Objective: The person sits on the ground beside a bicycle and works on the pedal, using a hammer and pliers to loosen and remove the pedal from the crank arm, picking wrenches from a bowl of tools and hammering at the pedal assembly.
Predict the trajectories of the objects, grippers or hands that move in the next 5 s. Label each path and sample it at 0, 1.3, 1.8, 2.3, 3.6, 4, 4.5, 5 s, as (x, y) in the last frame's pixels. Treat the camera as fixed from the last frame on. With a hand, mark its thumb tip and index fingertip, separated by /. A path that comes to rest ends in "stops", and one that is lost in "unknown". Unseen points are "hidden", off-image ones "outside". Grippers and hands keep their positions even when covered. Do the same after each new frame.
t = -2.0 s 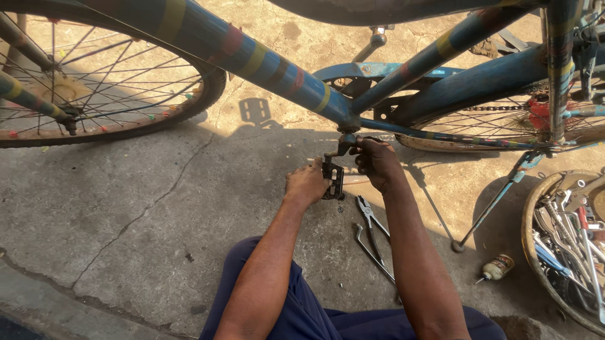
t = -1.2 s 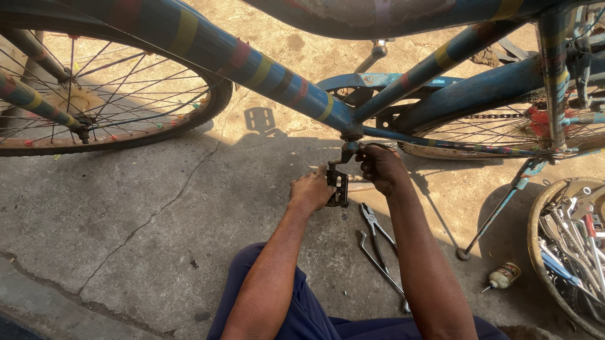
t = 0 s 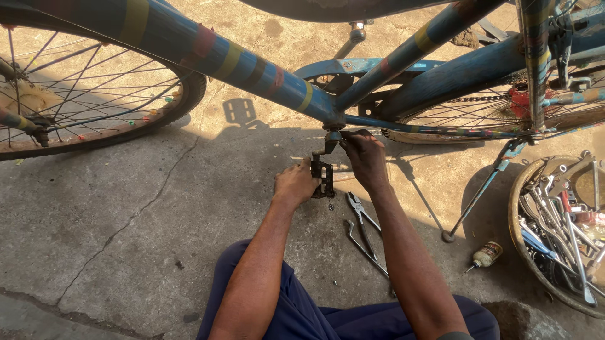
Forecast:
black bicycle pedal on crank arm: (322, 179) (290, 186) (428, 175) (368, 194) (373, 179) (373, 180) (373, 178) (388, 200)
wooden-handled hammer: hidden (332, 186) (342, 210) (454, 284) (403, 195) (404, 193) (409, 197) (395, 288)
left hand: (320, 182)/(307, 160) (279, 175)/(271, 181) (423, 162)/(405, 160) (371, 187)/(365, 184) (379, 182)/(371, 175) (379, 185)/(375, 178) (380, 181)/(375, 174) (381, 156)/(383, 144)
right hand: (343, 142)/(342, 136) (338, 193)/(343, 170) (338, 208)/(345, 194) (452, 312)/(449, 317) (386, 199)/(392, 200) (394, 199)/(396, 197) (398, 204)/(398, 202) (393, 299)/(389, 300)

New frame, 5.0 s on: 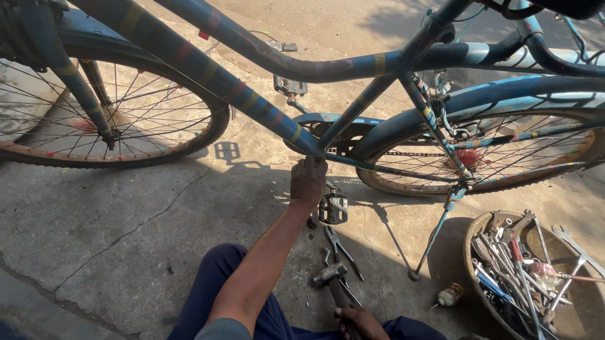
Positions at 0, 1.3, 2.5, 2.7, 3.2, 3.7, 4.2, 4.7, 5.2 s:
black bicycle pedal on crank arm: (333, 209) (333, 209) (333, 209) (333, 209) (331, 210) (341, 205) (340, 203) (337, 203) (316, 199)
wooden-handled hammer: (340, 297) (352, 325) (346, 320) (332, 319) (333, 308) (338, 302) stops
left hand: (321, 170)/(323, 162) (345, 179)/(342, 175) (321, 245)/(315, 225) (314, 252)/(305, 229) (328, 231)/(317, 214) (338, 217)/(325, 197) (338, 215)/(322, 199) (336, 215)/(318, 201) (313, 213)/(294, 190)
right hand: (336, 303)/(335, 308) (342, 322)/(339, 329) (341, 305)/(342, 309) (333, 305)/(338, 307) (340, 292)/(344, 295) (468, 262)/(465, 265) (477, 264)/(483, 275) (480, 268)/(483, 276) (487, 265)/(487, 275)

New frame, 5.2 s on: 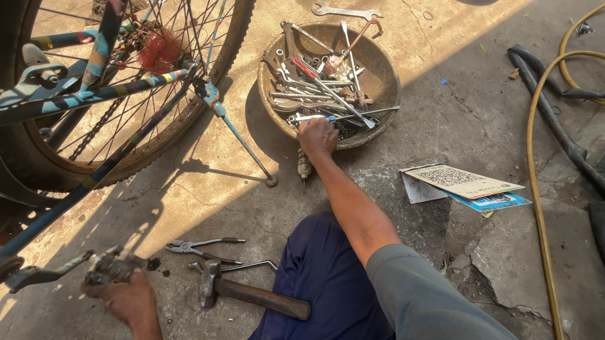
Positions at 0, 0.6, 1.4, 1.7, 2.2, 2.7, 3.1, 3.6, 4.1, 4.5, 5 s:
small metal sprocket: hidden hidden hidden hidden hidden hidden hidden (272, 181) (343, 102) hidden hidden
left hand: (135, 274)/(80, 292) (139, 271)/(103, 282) (134, 275)/(107, 283) (136, 275)/(107, 281) (109, 268)/(113, 276) (110, 267)/(112, 275) (111, 268)/(111, 273) (110, 269)/(105, 279) (110, 268)/(109, 275) (111, 267)/(107, 277) (112, 263)/(108, 276)
right hand: (305, 122)/(313, 127) (305, 122)/(313, 128) (304, 122)/(313, 127) (304, 123)/(312, 128) (303, 121)/(312, 124) (302, 122)/(315, 126) (292, 133)/(297, 125) (265, 160)/(266, 163) (321, 118)/(322, 118) (289, 122)/(287, 118) (289, 109)/(281, 79)

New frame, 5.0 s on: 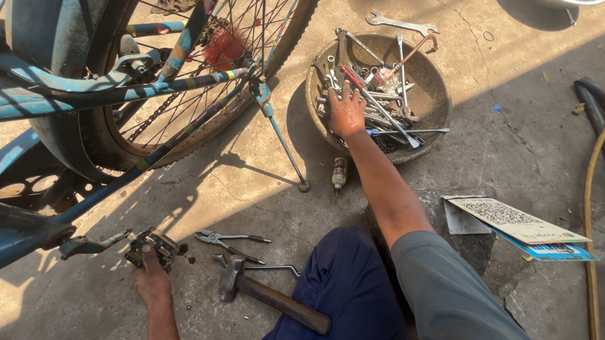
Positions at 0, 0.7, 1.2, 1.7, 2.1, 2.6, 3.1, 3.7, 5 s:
blue-handled screwdriver: (388, 131) (415, 134) (408, 135) stops
left hand: (146, 245)/(140, 256) (143, 248)/(140, 257) (140, 244)/(138, 246) (146, 241)/(137, 246) (146, 235)/(137, 241) (145, 241)/(138, 246) (146, 236)/(137, 237) (147, 236)/(136, 240) (151, 232)/(144, 233)
right hand: (334, 117)/(331, 87) (374, 153)/(349, 132) (334, 107)/(346, 95) (318, 99)/(336, 75) (316, 103)/(337, 103) (351, 129)/(341, 120) (342, 95)/(346, 90) (340, 91)/(339, 81) (322, 106)/(345, 110)

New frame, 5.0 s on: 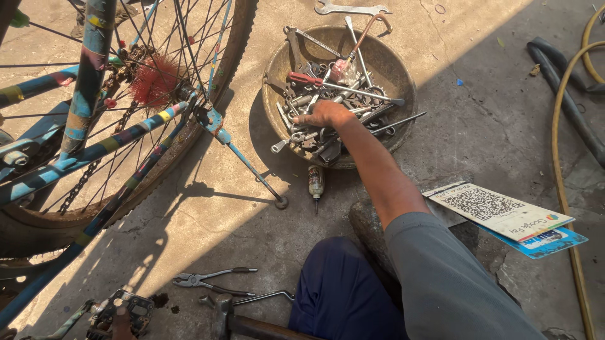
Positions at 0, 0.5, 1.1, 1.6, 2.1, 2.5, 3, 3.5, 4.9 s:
black bicycle pedal on crank arm: (121, 315) (124, 322) (127, 330) outside outside outside outside outside outside
wooden-handled hammer: (260, 328) (260, 328) (260, 328) (260, 328) (260, 328) (260, 328) (260, 328) (260, 328) (284, 335)
green-handled screwdriver: hidden (309, 124) (345, 129) (378, 167) (367, 137) (366, 128) (362, 138) hidden hidden
right hand: (289, 121)/(314, 119) (296, 108)/(321, 112) (325, 157)/(356, 131) (346, 197)/(353, 190) (353, 160)/(362, 158) (344, 165)/(338, 169) (357, 171)/(347, 165) (293, 262)/(294, 247) outside/(271, 324)

